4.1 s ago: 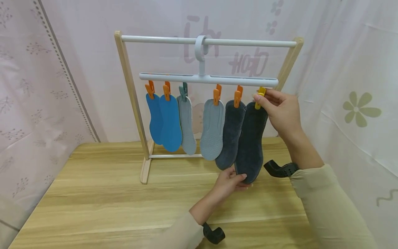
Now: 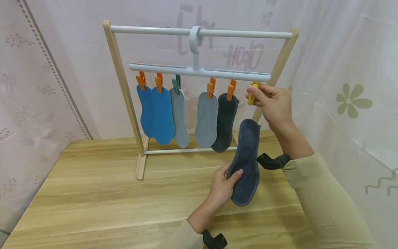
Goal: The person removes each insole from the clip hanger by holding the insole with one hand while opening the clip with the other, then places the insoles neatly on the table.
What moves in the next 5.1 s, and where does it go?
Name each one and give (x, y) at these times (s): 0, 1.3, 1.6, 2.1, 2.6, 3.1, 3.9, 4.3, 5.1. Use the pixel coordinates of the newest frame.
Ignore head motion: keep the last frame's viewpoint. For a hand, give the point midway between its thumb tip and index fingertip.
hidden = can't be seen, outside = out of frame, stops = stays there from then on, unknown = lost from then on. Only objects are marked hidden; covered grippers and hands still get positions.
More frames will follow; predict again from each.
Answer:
dark gray insole: (246, 163) (244, 178) (243, 179) (245, 180) (241, 178) (243, 177) stops
left hand: (250, 166) (250, 175) (249, 177) (250, 178) (246, 177) (249, 177) (244, 173) (244, 170) (239, 147)

